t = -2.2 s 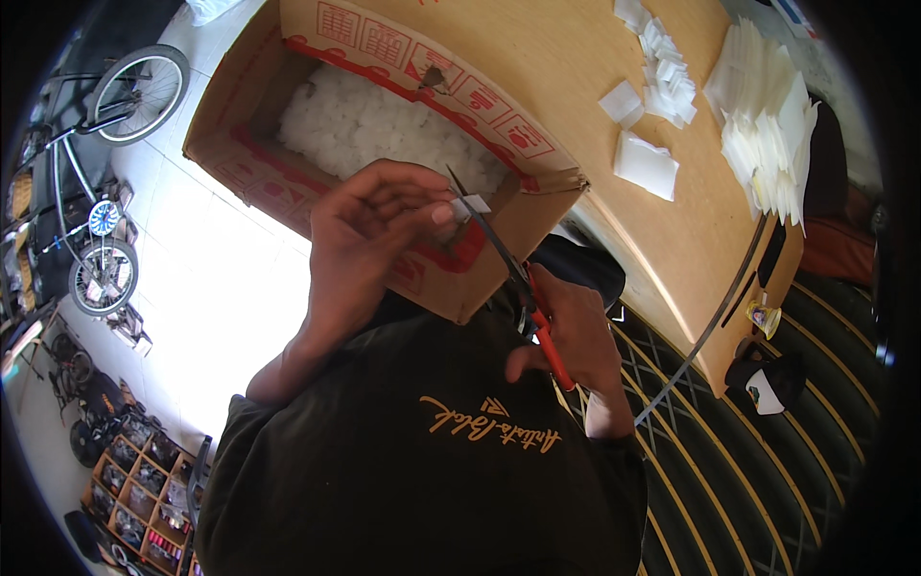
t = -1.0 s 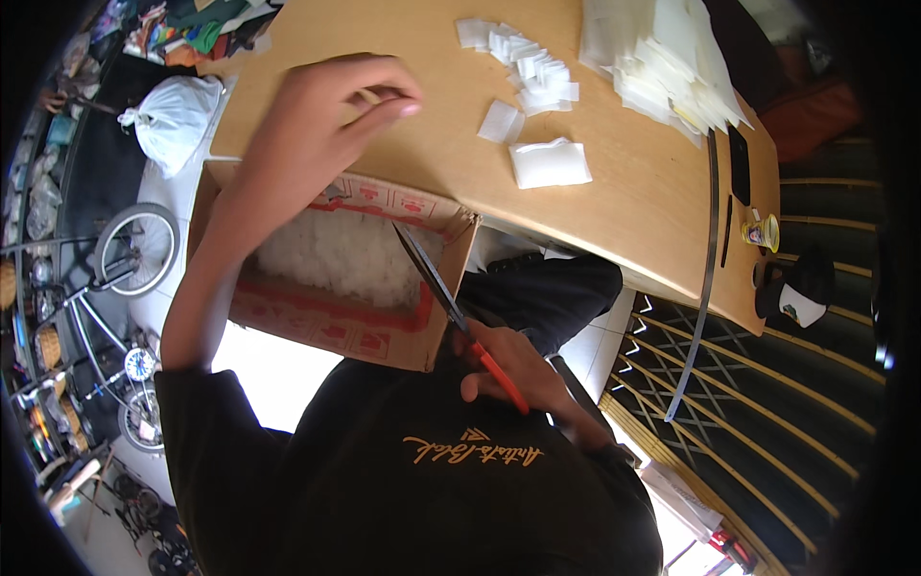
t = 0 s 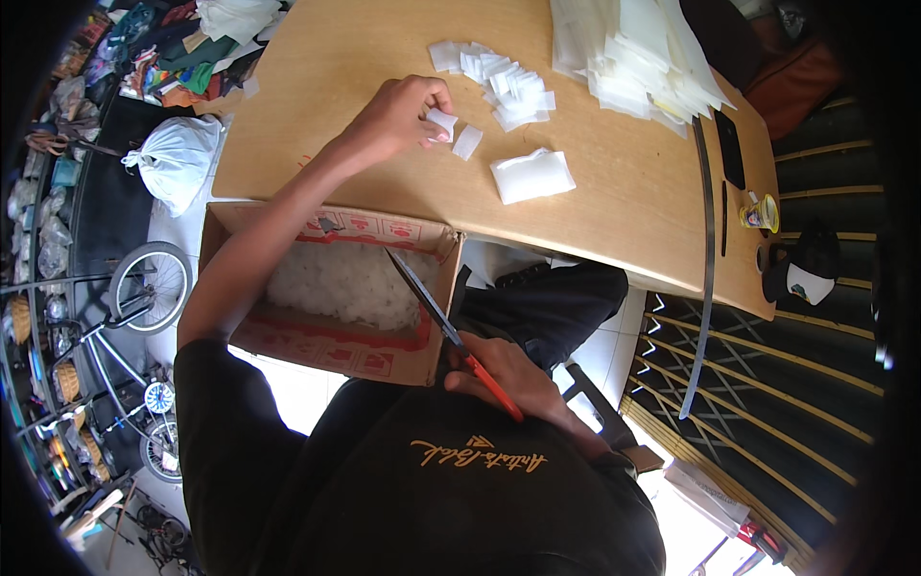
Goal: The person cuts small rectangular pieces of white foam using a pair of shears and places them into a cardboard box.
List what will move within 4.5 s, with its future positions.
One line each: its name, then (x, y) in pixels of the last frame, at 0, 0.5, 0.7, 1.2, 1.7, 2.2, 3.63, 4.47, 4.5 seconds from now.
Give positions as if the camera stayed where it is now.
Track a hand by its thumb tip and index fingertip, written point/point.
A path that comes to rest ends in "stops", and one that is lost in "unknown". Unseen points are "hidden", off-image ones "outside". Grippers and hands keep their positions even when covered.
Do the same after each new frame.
red-handled shears: (460, 347) (468, 346) (476, 355) (475, 345) (486, 338) (481, 343) stops
small white foam piece: (440, 122) (357, 190) (366, 268) (381, 302) (369, 325) (369, 301) (389, 302) (363, 300) (362, 300)
left hand: (444, 134)/(441, 116) (354, 196)/(354, 180) (361, 272)/(358, 258) (377, 307)/(371, 308) (365, 325)/(361, 325) (370, 301)/(369, 299) (377, 311)/(370, 297) (348, 304)/(348, 293) (348, 303)/(348, 292)
right hand: (440, 386)/(457, 359) (449, 389)/(458, 356) (447, 407)/(468, 362) (448, 399)/(483, 354) (474, 388)/(500, 351) (478, 430)/(476, 341) (467, 411)/(474, 336) (471, 430)/(478, 351) (470, 429)/(479, 352)

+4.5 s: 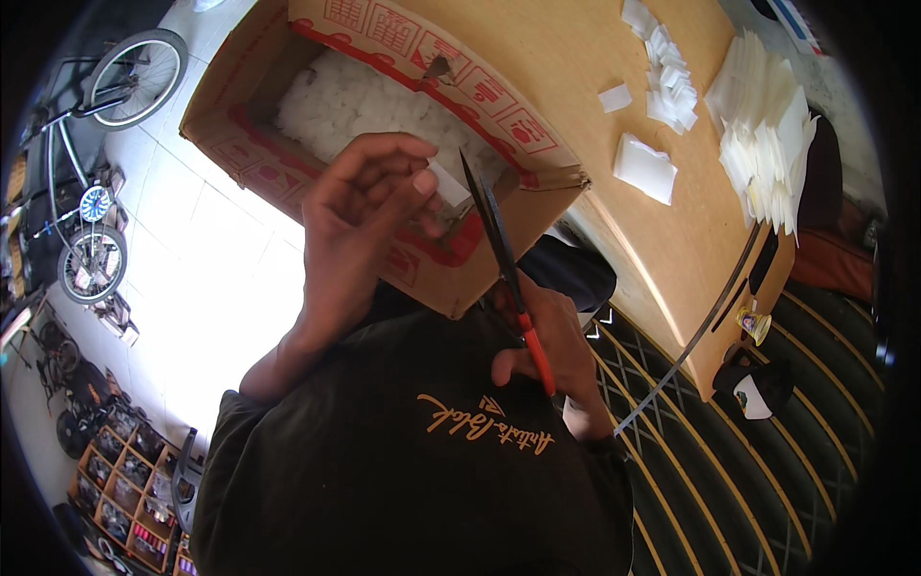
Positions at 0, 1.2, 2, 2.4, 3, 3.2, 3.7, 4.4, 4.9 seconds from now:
red-handled shears: (518, 300) (493, 297) (495, 300) (506, 308) (519, 300) (520, 297) (522, 295) (520, 299) (517, 292)
small white foam piece: (614, 98) (614, 98) (642, 76) (459, 151) (467, 202) (452, 215) (436, 211) (470, 192) (459, 200)
left hand: (431, 178)/(431, 164) (492, 26)/(487, 12) (624, 68)/(616, 69) (440, 161)/(447, 139) (455, 204)/(453, 200) (449, 200)/(446, 195) (434, 206)/(434, 199) (451, 194)/(445, 180) (455, 197)/(447, 188)
right hand: (472, 382)/(505, 298) (459, 374)/(483, 305) (468, 350)/(482, 307) (462, 364)/(500, 301) (477, 351)/(513, 294) (482, 343)/(516, 297) (481, 334)/(519, 314) (471, 378)/(509, 277) (476, 338)/(509, 298)

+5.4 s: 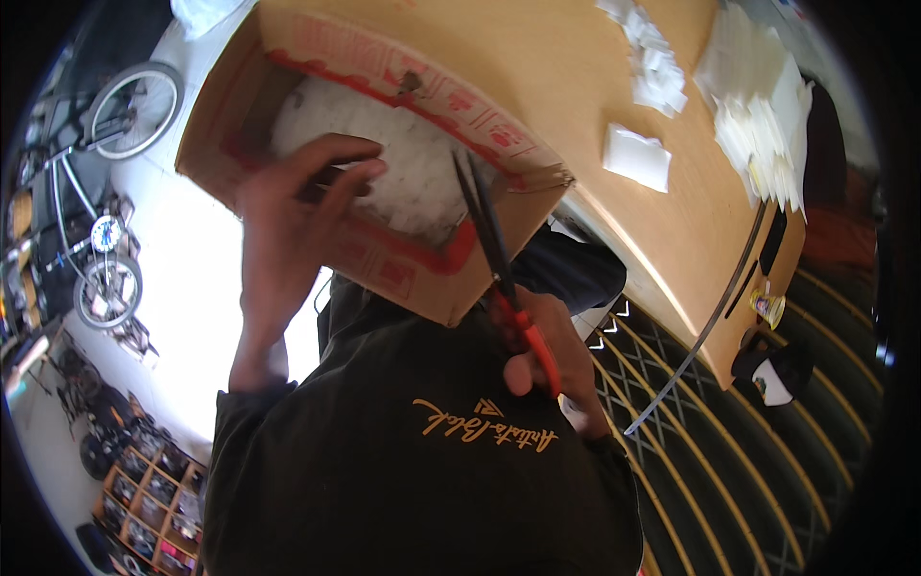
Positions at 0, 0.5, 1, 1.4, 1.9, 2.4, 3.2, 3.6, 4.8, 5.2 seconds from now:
red-handled shears: (511, 300) (483, 294) (475, 287) (475, 288) (484, 295) (502, 300) (510, 302) (510, 297) (516, 293) (517, 302)
small white foam piece: hidden hidden hidden (707, 77) (447, 155) (443, 216) (446, 214) (437, 218) (445, 213) (433, 186)
left hand: (368, 169)/(368, 152) (624, 63)/(631, 48) (652, 91)/(650, 85) (700, 67)/(691, 58) (442, 147)/(434, 141) (454, 215)/(446, 214) (446, 215)/(440, 203) (437, 211)/(434, 201) (428, 212)/(421, 197) (410, 195)/(409, 171)
right hand: (480, 385)/(501, 318) (451, 347)/(474, 303) (453, 328)/(462, 293) (453, 328)/(462, 288) (450, 341)/(483, 299) (463, 339)/(506, 317) (467, 361)/(508, 300) (469, 342)/(511, 300) (478, 352)/(516, 298) (475, 381)/(504, 290)

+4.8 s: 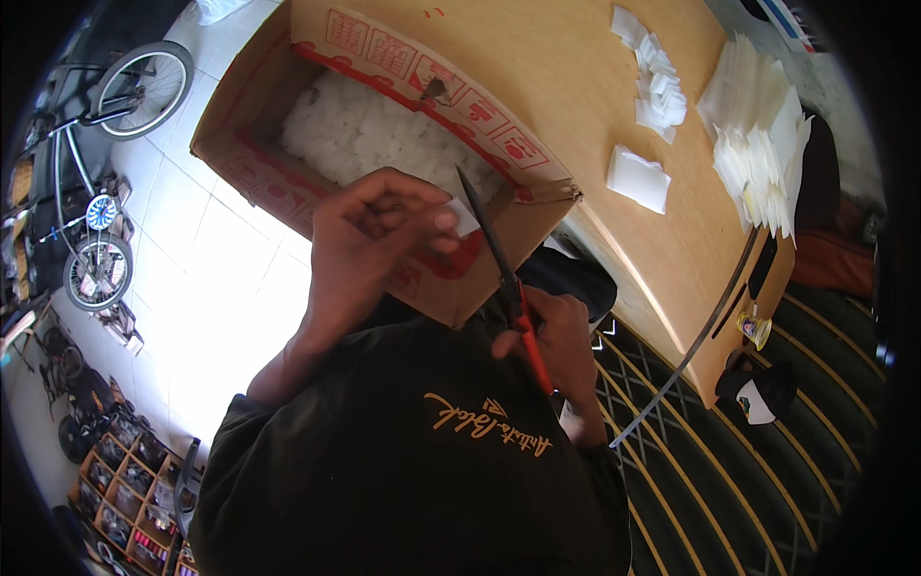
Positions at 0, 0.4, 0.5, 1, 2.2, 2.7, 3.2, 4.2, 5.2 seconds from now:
red-handled shears: (517, 302) (517, 311) (516, 311) (511, 310) (498, 306) (497, 306) (484, 301) (467, 285) (461, 277)
small white foam piece: (460, 217) (453, 191) (458, 188) (486, 191) hidden hidden hidden hidden hidden
left hand: (444, 215)/(438, 201) (430, 197)/(430, 174) (441, 194)/(445, 171) (472, 213)/(465, 186) unknown
right hand: (477, 357)/(516, 307) (472, 385)/(505, 299) (467, 381)/(503, 299) (456, 368)/(503, 312) (462, 375)/(494, 309) (460, 354)/(491, 307) (456, 341)/(483, 300) (446, 323)/(470, 294) (447, 310)/(461, 282)

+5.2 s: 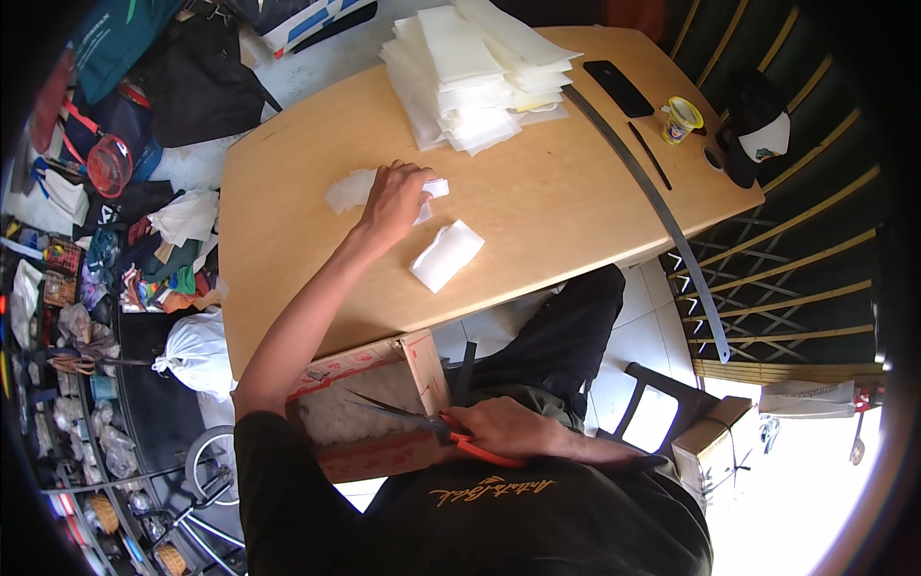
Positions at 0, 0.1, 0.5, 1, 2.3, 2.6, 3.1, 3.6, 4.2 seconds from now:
red-handled shears: (443, 426) (443, 426) (439, 427) (441, 428) (453, 411) (462, 413) (473, 402) (473, 394) (468, 412)
small white foam piece: hidden hidden hidden (424, 182) (295, 375) (362, 415) (368, 426) (370, 433) (364, 415)
left hand: (427, 196)/(433, 183) (428, 196)/(432, 183) (421, 193)/(419, 187) (407, 203)/(399, 196) (297, 373)/(298, 362) (361, 412)/(357, 407) (364, 421)/(367, 420) (366, 429)/(371, 428) (362, 420)/(363, 416)
right hand: (443, 453)/(458, 424) (443, 452)/(457, 424) (450, 435)/(453, 422) (450, 439)/(455, 419) (456, 460)/(470, 416) (459, 464)/(474, 410) (476, 449)/(483, 406) (480, 452)/(487, 406) (475, 471)/(475, 405)

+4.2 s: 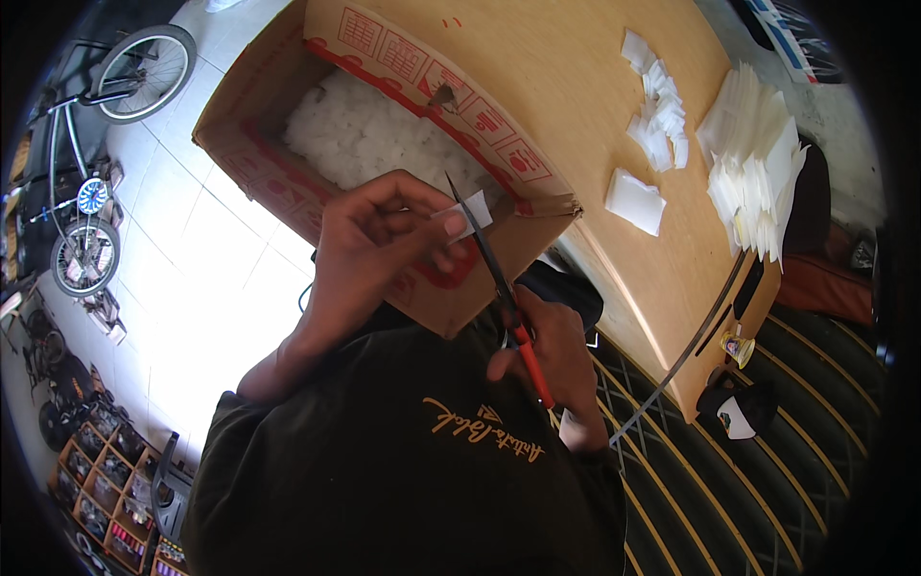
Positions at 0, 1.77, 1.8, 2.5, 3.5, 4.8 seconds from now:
red-handled shears: (514, 317) (513, 325) (512, 325) (492, 304) (480, 293) (482, 302)
small white foam piece: hidden hidden hidden hidden (687, 148) (630, 73)
left hand: (459, 223)/(451, 212) (454, 220)/(450, 206) (453, 221)/(450, 207) (445, 45)/(446, 27) (678, 143)/(685, 147) (634, 87)/(636, 83)
right hand: (471, 378)/(510, 310) (468, 405)/(509, 313) (467, 403)/(507, 310) (456, 351)/(476, 305) (462, 325)/(460, 299) (455, 325)/(470, 297)

